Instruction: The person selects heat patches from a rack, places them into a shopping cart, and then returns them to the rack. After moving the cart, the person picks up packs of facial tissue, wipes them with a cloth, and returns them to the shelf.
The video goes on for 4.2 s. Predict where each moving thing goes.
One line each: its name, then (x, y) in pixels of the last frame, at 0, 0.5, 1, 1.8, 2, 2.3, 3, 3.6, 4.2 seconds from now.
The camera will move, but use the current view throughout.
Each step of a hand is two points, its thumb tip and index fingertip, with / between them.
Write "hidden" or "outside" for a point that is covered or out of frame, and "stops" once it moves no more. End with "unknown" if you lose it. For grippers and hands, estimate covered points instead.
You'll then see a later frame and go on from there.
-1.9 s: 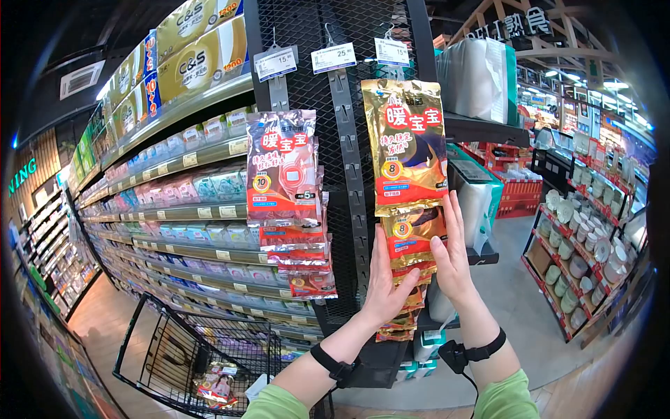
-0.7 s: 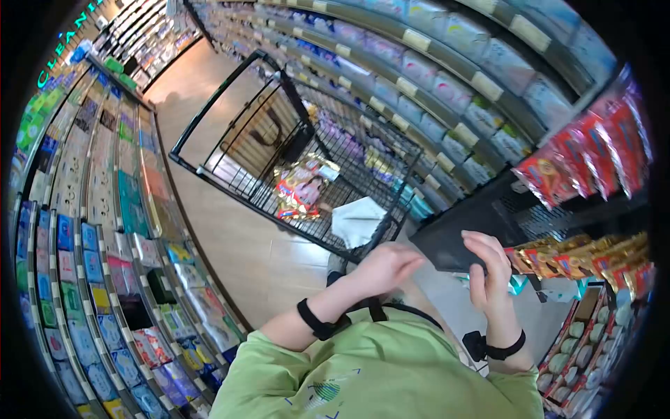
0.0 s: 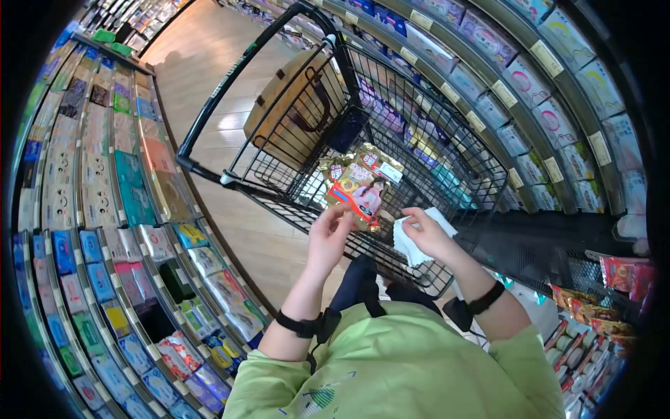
gold heat patch pack marked 10: (337, 173) (337, 173) (350, 184) (347, 194) (352, 190) (380, 174) (387, 178) (403, 186) (406, 185)
gold heat patch pack marked 20 with price tag: (365, 185) (369, 181) (425, 204) (445, 195) (450, 197) (466, 206) (476, 218) (487, 228) (491, 224)
left hand: (351, 216)/(350, 207) (356, 185)/(347, 182) (367, 203)/(361, 197) (350, 191)/(343, 196) (358, 190)/(349, 192) (380, 173)/(376, 163) (369, 171)/(381, 167) (386, 176)/(400, 173) (385, 161)/(406, 167)
right hand: (405, 224)/(405, 212) (373, 196)/(372, 196) (433, 208)/(438, 204) (458, 214)/(463, 202) (464, 218)/(468, 206) (476, 228)/(482, 216) (488, 253)/(497, 232) (500, 264)/(507, 241) (503, 259)/(509, 239)

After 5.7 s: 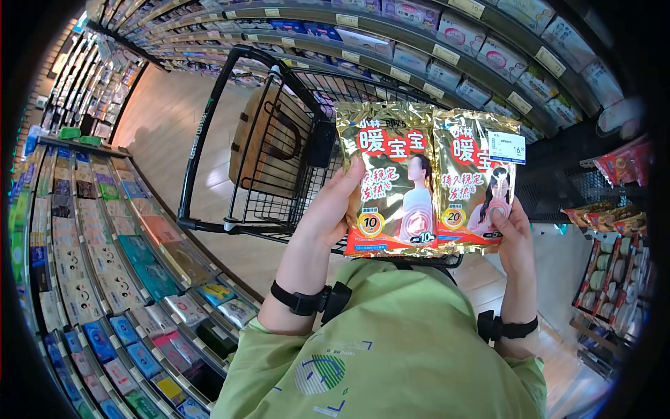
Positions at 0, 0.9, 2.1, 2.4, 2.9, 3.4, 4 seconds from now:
gold heat patch pack marked 10: (389, 179) (388, 176) hidden hidden (405, 197) (319, 213) (365, 178)
gold heat patch pack marked 20 with price tag: (474, 181) (474, 179) (571, 212) (595, 239) (530, 215) (432, 193) (428, 200)
right hand: (497, 209)/(495, 188) (496, 207)/(494, 191) (558, 268)/(564, 249) (582, 289)/(586, 266) (545, 249)/(546, 223) (441, 196)/(439, 190) (453, 194)/(449, 185)

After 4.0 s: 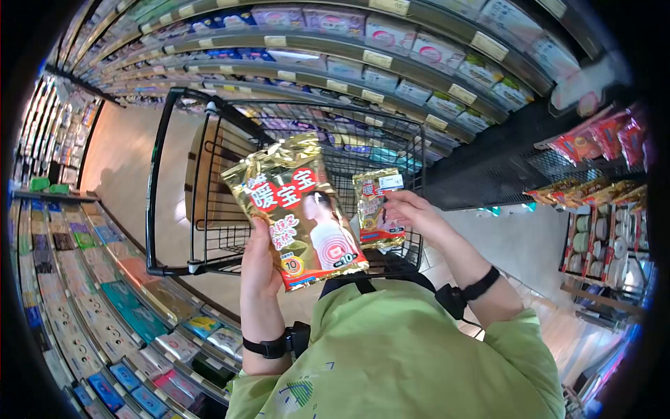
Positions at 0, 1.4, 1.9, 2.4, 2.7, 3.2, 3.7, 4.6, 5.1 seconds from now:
gold heat patch pack marked 10: (297, 212) (643, 228) (645, 223) hidden hidden hidden hidden hidden hidden
clip strip of gold foot warmer packs: (602, 193) (602, 193) (602, 193) (602, 193) (602, 193) (602, 193) (602, 193) (602, 193) (602, 100)

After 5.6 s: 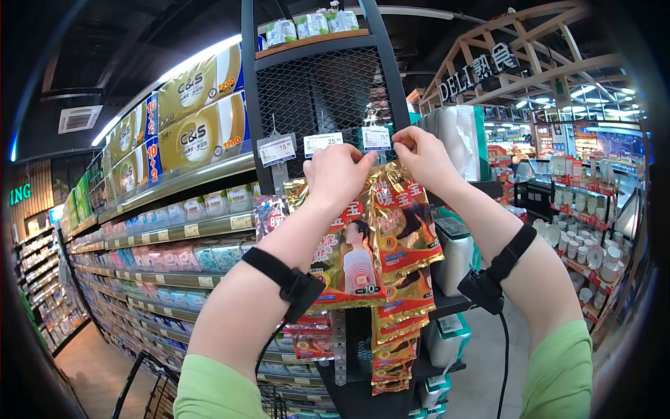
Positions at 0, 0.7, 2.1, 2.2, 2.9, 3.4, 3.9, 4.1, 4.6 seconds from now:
clip strip of gold foot warmer packs: (405, 269) (408, 270) (409, 264) (409, 262) (412, 257) (413, 260) (413, 263) (415, 261) (422, 266)
left hand: (374, 156)/(358, 162) (379, 157)/(371, 167) (374, 146)/(368, 154) (373, 144)/(368, 153) (374, 143)/(369, 151) (374, 145)/(368, 154) (376, 147)/(370, 155) (379, 147)/(373, 155) (390, 147)/(383, 155)
right hand: (399, 146)/(399, 140) (379, 122)/(382, 122) (381, 108)/(379, 106) (382, 109)/(378, 105) (384, 109)/(383, 104) (387, 111)/(382, 104) (383, 103)/(381, 100) (375, 101)/(380, 96) (396, 97)/(395, 94)

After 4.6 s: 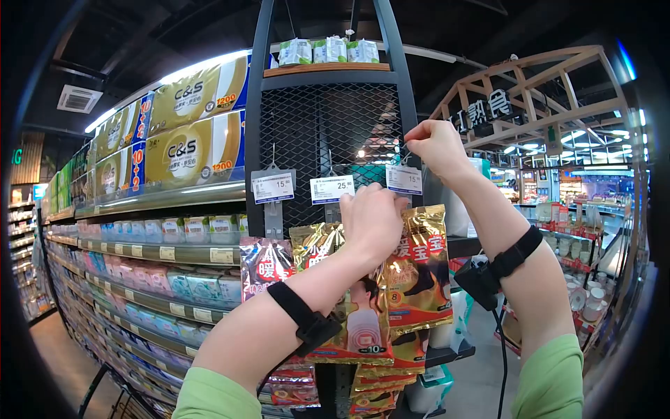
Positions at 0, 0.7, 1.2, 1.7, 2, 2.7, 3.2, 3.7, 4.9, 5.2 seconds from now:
clip strip of gold foot warmer packs: (418, 325) (426, 313) (426, 319) (418, 316) (411, 328) stops
clip strip of pink heat patch packs: (266, 270) (266, 270) (266, 270) (266, 270) (266, 270) (266, 270) (278, 319) (281, 316) (276, 305) (273, 309)
left hand: (402, 201)/(392, 207) (409, 186)/(401, 195) (413, 196)/(405, 203) (395, 210)/(391, 201) (339, 290)/(342, 266) (313, 350)/(311, 323) (274, 337)/(248, 309) (275, 341)/(258, 314) (256, 322)/(253, 307) (249, 326)/(251, 312)
right hand: (413, 145)/(411, 140) (410, 130)/(412, 121) (404, 141)/(415, 136) (451, 203)/(457, 199) (448, 298)/(450, 284) (318, 268)/(316, 236) (318, 286)/(319, 260) (267, 140)/(281, 143) (266, 136)/(272, 141) (264, 142)/(273, 149)

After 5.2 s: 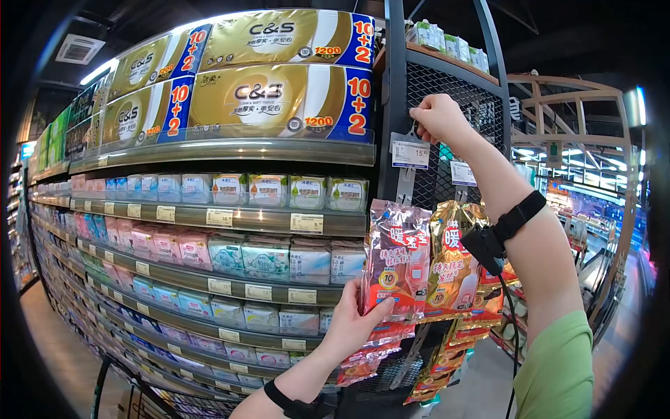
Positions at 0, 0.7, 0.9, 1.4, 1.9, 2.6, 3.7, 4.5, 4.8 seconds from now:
clip strip of pink heat patch packs: (397, 281) (393, 279) (394, 280) (384, 284) (368, 281) (375, 342) stops
left hand: (391, 301)/(372, 287) (394, 304)/(372, 286) (393, 306)/(370, 285) (386, 309)/(360, 286) (368, 311)/(351, 293) (356, 361)/(327, 336) outside outside outside
right hand: (415, 113)/(418, 121) (417, 105)/(422, 119) (422, 108)/(424, 123) (460, 203)/(464, 210) (467, 313)/(468, 288) (458, 390)/(455, 381) outside outside outside

